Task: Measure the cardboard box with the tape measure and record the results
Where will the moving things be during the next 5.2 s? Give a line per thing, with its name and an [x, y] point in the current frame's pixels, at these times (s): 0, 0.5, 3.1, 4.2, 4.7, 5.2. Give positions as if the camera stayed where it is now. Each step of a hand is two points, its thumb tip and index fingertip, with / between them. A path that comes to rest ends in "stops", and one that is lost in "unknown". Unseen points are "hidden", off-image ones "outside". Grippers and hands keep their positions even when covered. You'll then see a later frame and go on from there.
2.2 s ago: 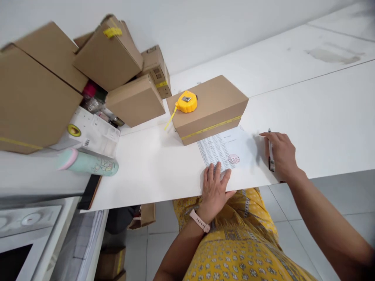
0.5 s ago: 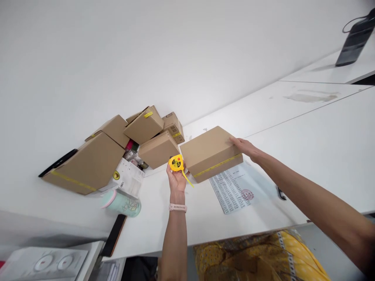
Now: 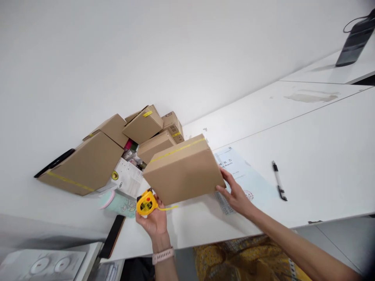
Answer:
cardboard box with yellow tape stripe: [184, 171] [190, 181] [224, 176] [223, 176] [221, 179] [221, 179]
yellow tape measure: [146, 204] [156, 219] [174, 180] [174, 180] [177, 193] [241, 220]
left hand: [137, 207]/[144, 195] [145, 222]/[154, 211] [167, 176]/[173, 176] [167, 176]/[175, 176] [171, 195]/[178, 186] [233, 221]/[245, 209]
right hand: [217, 185]/[217, 166] [223, 199]/[224, 182] [244, 156]/[246, 165] [243, 156]/[246, 158] [253, 150]/[254, 152] [210, 147]/[215, 149]

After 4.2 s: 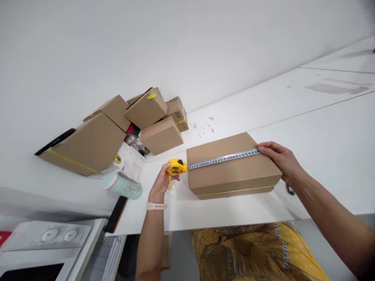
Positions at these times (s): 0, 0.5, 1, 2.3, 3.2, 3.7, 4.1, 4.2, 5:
cardboard box with yellow tape stripe: [232, 166] [231, 169] [231, 169] [230, 168] [235, 165] [234, 167] [233, 168] [233, 168] [241, 181]
yellow tape measure: [177, 167] [181, 181] [247, 214] [194, 217] [259, 235] [269, 242] [273, 242] [275, 243] [178, 210]
left hand: [172, 162]/[179, 163] [178, 181]/[184, 173] [246, 212]/[256, 201] [197, 220]/[189, 201] [291, 278]/[260, 221] outside/[269, 228] unknown
right hand: [256, 147]/[258, 149] [271, 140]/[270, 142] [220, 135]/[225, 138] [290, 164]/[273, 159] [256, 133]/[249, 132] [251, 141]/[230, 137] [249, 141]/[229, 139] [248, 141]/[230, 139] [271, 158]/[269, 141]

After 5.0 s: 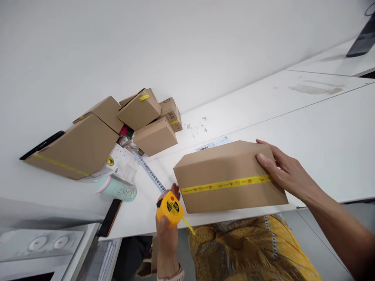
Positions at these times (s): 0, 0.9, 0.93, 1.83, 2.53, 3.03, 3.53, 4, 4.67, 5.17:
cardboard box with yellow tape stripe: [230, 178] [205, 169] [205, 169] [205, 169] [175, 177] [186, 169] [190, 165] stops
yellow tape measure: [171, 209] [215, 247] [220, 249] [179, 175] [149, 190] [163, 172] [168, 166] stops
black and clear pen: [281, 176] [281, 176] [281, 176] [281, 176] [281, 176] [281, 176] [291, 166] [308, 173] [346, 183] [273, 161]
light blue printed report sheet: [216, 144] [216, 144] [216, 144] [216, 144] [216, 144] [216, 144] [216, 144] [216, 144] [259, 175] [264, 200]
left hand: [165, 215]/[167, 196] [225, 280]/[213, 223] outside/[219, 226] [188, 182]/[174, 166] [156, 190]/[144, 180] [168, 175]/[159, 166] [174, 169]/[165, 159] [192, 180]/[183, 168] [298, 238]/[271, 194] outside/[302, 240]
right hand: [256, 155]/[255, 140] [285, 166]/[265, 153] [291, 167]/[269, 154] [261, 173]/[255, 173] [205, 192]/[205, 162] [209, 185]/[212, 160] [280, 166]/[286, 163] [303, 168]/[295, 165] [339, 165]/[313, 163] [251, 152]/[252, 153]

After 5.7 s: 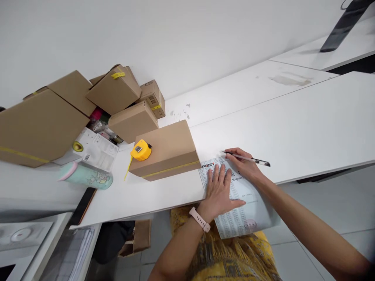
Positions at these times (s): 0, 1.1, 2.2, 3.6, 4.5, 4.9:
light blue printed report sheet: [236, 197] [223, 183] stops
left hand: [247, 201]/[231, 169] [235, 199]/[228, 177] [244, 198]/[228, 176] stops
right hand: [226, 154]/[225, 153] [222, 158]/[230, 164] [222, 161]/[229, 165] stops

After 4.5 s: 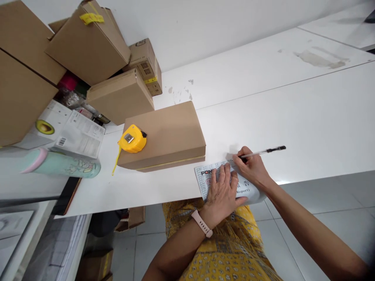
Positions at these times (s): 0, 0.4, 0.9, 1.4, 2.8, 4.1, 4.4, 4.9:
black and clear pen: [260, 153] [259, 153] [259, 153] [261, 152] [261, 151] [263, 180] [285, 132] [285, 132]
light blue printed report sheet: [230, 183] [230, 183] [230, 183] [230, 183] [231, 182] [247, 196] [251, 193] [244, 188]
left hand: [247, 196]/[233, 172] [247, 196]/[233, 172] [247, 195]/[233, 172] [247, 196]/[233, 172] [247, 196]/[233, 172] [258, 185]/[240, 159] [249, 172]/[236, 151] [199, 166]/[192, 147]
right hand: [233, 156]/[239, 161] [232, 157]/[239, 161] [233, 156]/[239, 161] [233, 156]/[240, 161] [234, 156]/[241, 160] [251, 166]/[243, 157] [251, 143]/[239, 137] [242, 142]/[228, 130]

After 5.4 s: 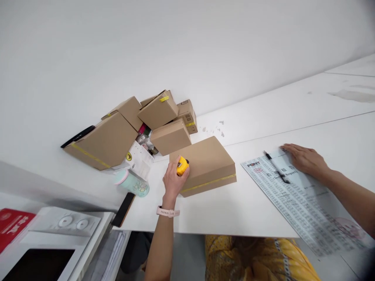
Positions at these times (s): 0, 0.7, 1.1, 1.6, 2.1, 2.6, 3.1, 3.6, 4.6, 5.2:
cardboard box with yellow tape stripe: [203, 166] [203, 166] [203, 166] [203, 166] [203, 166] [203, 166] [215, 176] [211, 175] stops
yellow tape measure: [182, 165] [192, 180] [222, 212] [171, 172] [163, 177] [165, 177] [163, 181] stops
light blue printed report sheet: [305, 199] [340, 203] stops
left hand: [186, 168]/[180, 156] [200, 184]/[188, 167] [229, 230]/[219, 197] [167, 165]/[173, 171] [161, 169]/[164, 177] [162, 170]/[169, 173] [160, 175]/[167, 177] [159, 177]/[165, 178] stops
right hand: [293, 154]/[280, 150] [280, 138]/[275, 130] [237, 195]/[229, 197] [263, 150]/[265, 154] [244, 158]/[247, 165] [238, 161]/[240, 162] [236, 160]/[237, 160] [231, 157]/[225, 153] [225, 153]/[229, 155] [227, 154]/[233, 160]

